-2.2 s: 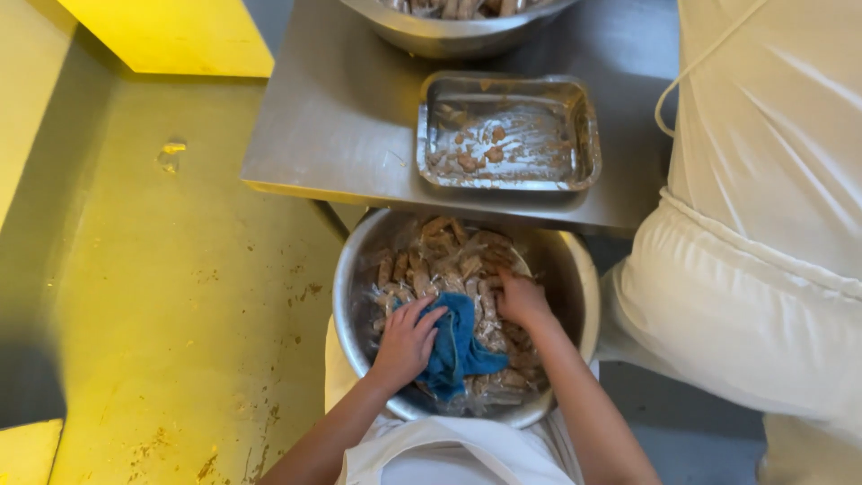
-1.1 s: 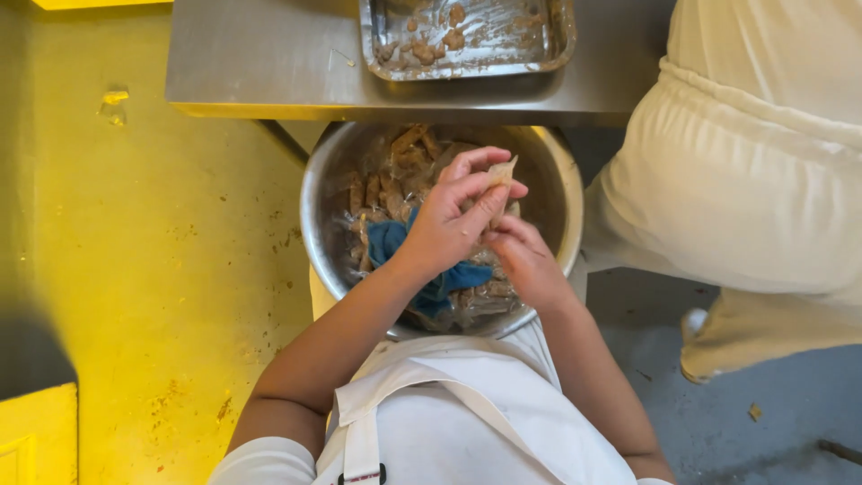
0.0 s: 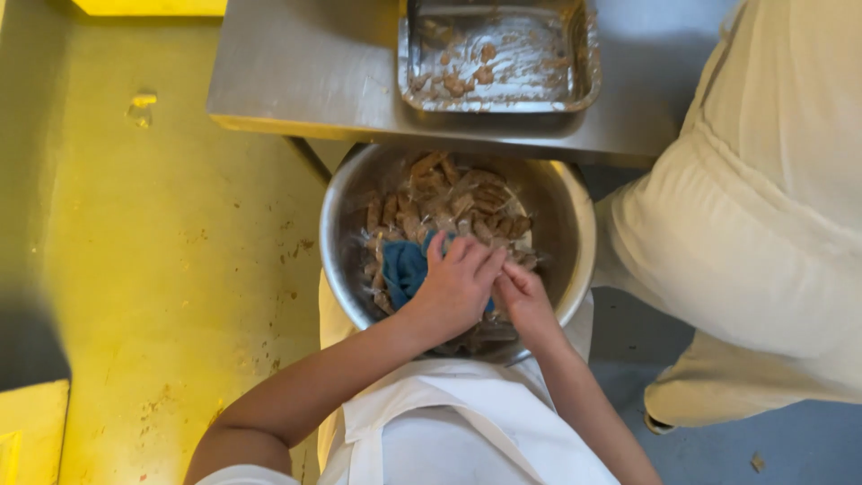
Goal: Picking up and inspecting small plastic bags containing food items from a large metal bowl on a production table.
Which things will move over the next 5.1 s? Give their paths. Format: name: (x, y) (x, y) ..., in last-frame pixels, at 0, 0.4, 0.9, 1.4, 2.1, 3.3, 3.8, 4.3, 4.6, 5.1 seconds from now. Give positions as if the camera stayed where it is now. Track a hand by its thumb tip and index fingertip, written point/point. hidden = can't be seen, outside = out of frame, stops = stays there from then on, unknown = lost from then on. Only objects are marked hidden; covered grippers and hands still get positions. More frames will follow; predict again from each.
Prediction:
small plastic bag of brown food: (496, 283) (535, 294) (588, 283) (565, 242) (494, 267) (557, 230) (544, 259) (516, 241) (496, 286) (524, 257)
left hand: (489, 276)/(500, 259) (534, 296)/(528, 281) (518, 150)/(542, 89) (587, 306)/(589, 317) (500, 238)/(505, 248) (556, 218)/(538, 220) (353, 61)/(353, 46) (519, 165)/(526, 158) (502, 194)/(514, 176) (526, 268)/(530, 261)
right hand: (493, 267)/(478, 265) (542, 290)/(532, 295) (594, 296)/(577, 300) (539, 245)/(534, 243) (516, 248)/(516, 246) (570, 220)/(566, 219) (570, 252)/(564, 255) (547, 238)/(542, 234) (503, 273)/(501, 272) (522, 264)/(523, 258)

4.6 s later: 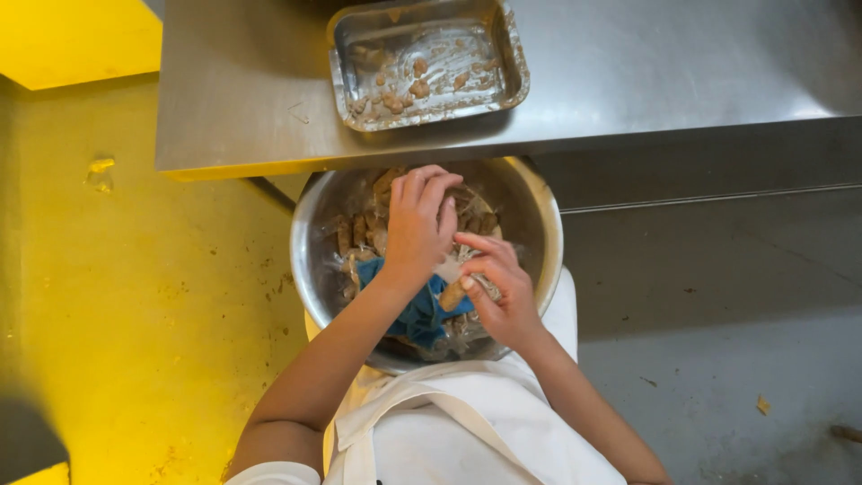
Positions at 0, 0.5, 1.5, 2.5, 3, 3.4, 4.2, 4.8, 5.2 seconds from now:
blue cloth: (420, 307) (420, 307) (420, 307) (392, 286) (389, 281) (399, 279) stops
small plastic bag of brown food: (457, 290) (484, 256) (458, 292) (434, 278) (433, 256) (478, 251) hidden hidden hidden
small plastic bag of brown food: hidden hidden hidden hidden hidden hidden (451, 271) (460, 231) (446, 256)
left hand: (450, 201)/(457, 182) (485, 266)/(487, 259) (457, 293)/(459, 286) (437, 280)/(432, 269) (441, 278)/(433, 243) (438, 199)/(427, 147) (477, 245)/(470, 191) (452, 216)/(465, 231) (350, 149)/(338, 143)
right hand: (460, 276)/(459, 275) (485, 262)/(485, 257) (462, 292)/(460, 292) (442, 287)/(441, 292) (457, 250)/(440, 237) (501, 227)/(494, 220) (472, 253)/(464, 261) (460, 256)/(447, 255) (457, 271)/(449, 285)

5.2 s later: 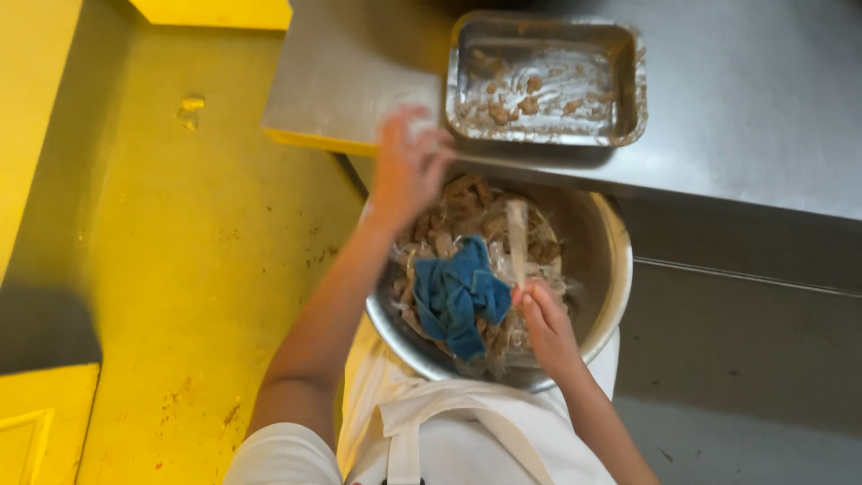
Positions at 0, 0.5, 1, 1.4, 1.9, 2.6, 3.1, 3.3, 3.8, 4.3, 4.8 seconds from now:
small plastic bag of brown food: (519, 276) (560, 232) (538, 370) (609, 221) (619, 213) (539, 321) (535, 313) (537, 319) (610, 314) (528, 260) (535, 280)
left hand: (457, 149)/(447, 140) (393, 137)/(400, 137) (399, 135)/(402, 139) (511, 187)/(509, 178) (597, 227)/(610, 224) (531, 282)/(558, 283) (528, 306)/(544, 288) (536, 326)/(536, 310) (509, 135)/(529, 108) (532, 279)/(540, 294) (535, 290)/(538, 275)
right hand: (526, 294)/(514, 306) (564, 245)/(550, 254) (472, 435)/(440, 408) (641, 203)/(620, 210) (605, 218)/(596, 220) (533, 289)/(528, 294) (526, 294)/(520, 308) (533, 314)/(530, 317) (618, 320)/(598, 334) (554, 251)/(548, 252) (532, 291)/(533, 285)

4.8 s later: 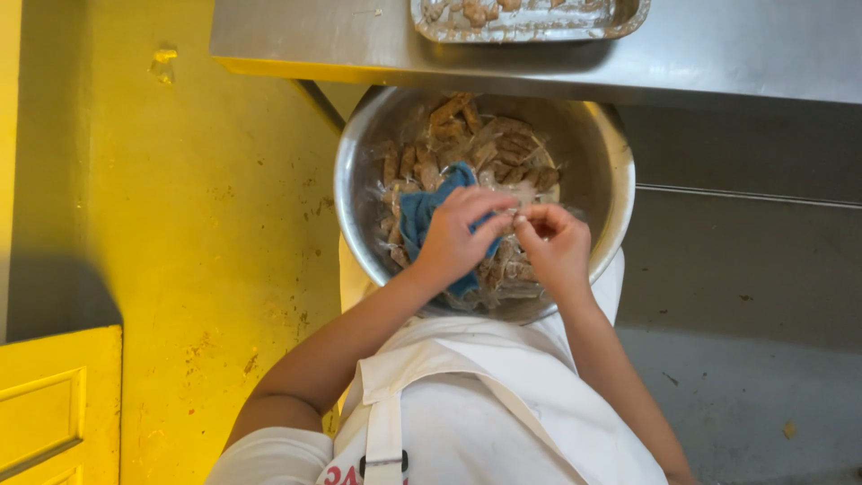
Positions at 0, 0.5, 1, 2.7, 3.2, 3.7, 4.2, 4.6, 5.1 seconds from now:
small plastic bag of brown food: (517, 209) (509, 232) (495, 245) (514, 197) hidden hidden hidden hidden hidden
small plastic bag of brown food: hidden hidden hidden hidden hidden (512, 198) (505, 226) (510, 224) (631, 204)
left hand: (515, 219)/(517, 202) (499, 235)/(498, 232) (490, 239)/(492, 237) unknown
right hand: (517, 223)/(518, 217) (515, 232)/(532, 223) (497, 244)/(495, 244) (543, 200)/(525, 189) (534, 210)/(523, 202) (520, 160)/(502, 159) (518, 207)/(502, 210) (506, 205)/(496, 209) (640, 215)/(616, 223)

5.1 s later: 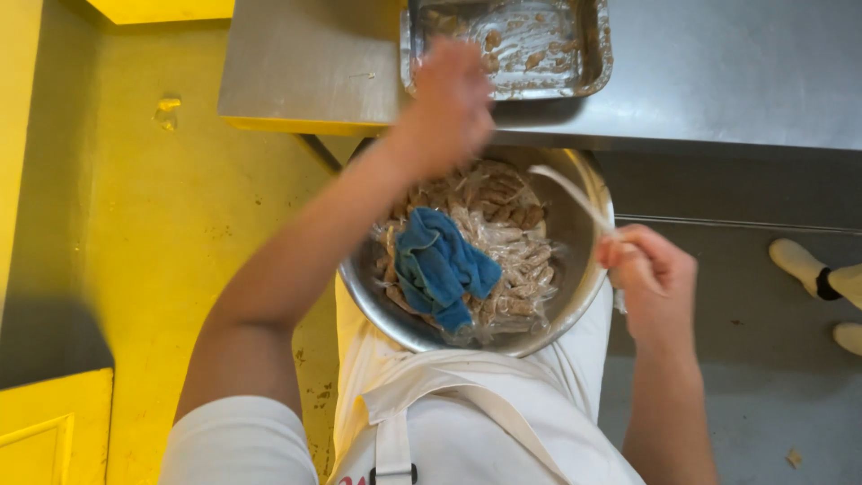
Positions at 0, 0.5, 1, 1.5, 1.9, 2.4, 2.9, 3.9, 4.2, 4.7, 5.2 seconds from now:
blue cloth: (442, 267) (442, 267) (442, 267) (442, 267) (442, 267) (442, 267) (442, 267) (442, 267) (439, 279) (445, 269) (421, 250)
small plastic bag of brown food: (606, 242) (488, 216) (475, 249) (499, 223) (501, 208) (486, 227) (525, 235) (497, 268) (481, 282) (470, 265) (464, 235)
left hand: (479, 117)/(481, 130) (498, 224)/(490, 190) (474, 212)/(480, 226) (361, 122)/(359, 92) (471, 181)/(472, 184) (430, 121)/(432, 126) (515, 242)/(523, 234) (493, 266)/(490, 265) (464, 235)/(459, 228) (464, 249)/(461, 243) (452, 252)/(452, 223)
right hand: (615, 252)/(594, 259) (507, 225)/(508, 228) (487, 227)/(488, 226) (522, 216)/(519, 215) (529, 196)/(527, 195) (518, 216)/(513, 214) (528, 242)/(527, 236) (501, 272)/(493, 266) (486, 255)/(476, 254) (473, 263)/(469, 264) (484, 202)/(474, 185)

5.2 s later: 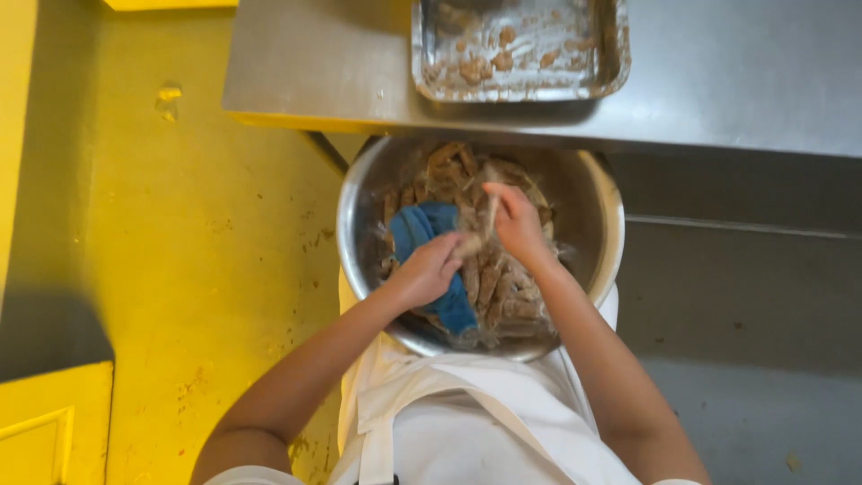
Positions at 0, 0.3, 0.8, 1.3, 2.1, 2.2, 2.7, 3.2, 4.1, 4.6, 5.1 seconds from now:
blue cloth: (431, 256) (425, 274) stops
small plastic bag of brown food: (473, 240) (486, 194) hidden hidden hidden hidden hidden hidden hidden hidden hidden
small plastic bag of brown food: hidden hidden hidden (473, 268) (524, 254) (505, 277) (490, 256) (518, 239) (518, 257) (519, 270) (522, 241)
left hand: (461, 257)/(462, 228) (452, 107)/(442, 39) (491, 205)/(497, 202) (481, 255)/(476, 253) (532, 226)/(542, 248) (521, 211)/(529, 239) (405, 111)/(404, 91) (431, 159)/(440, 156) (427, 127)/(441, 120) (504, 263)/(501, 249) (502, 238)/(504, 207)
right hand: (493, 205)/(483, 188) (486, 190)/(484, 191) (550, 188)/(538, 182) (516, 252)/(501, 263) (524, 256)/(512, 244) (515, 266)/(508, 266) (502, 273)/(490, 285) (544, 225)/(540, 219) (522, 241)/(510, 253) (528, 270)/(520, 276) (537, 255)/(536, 257)

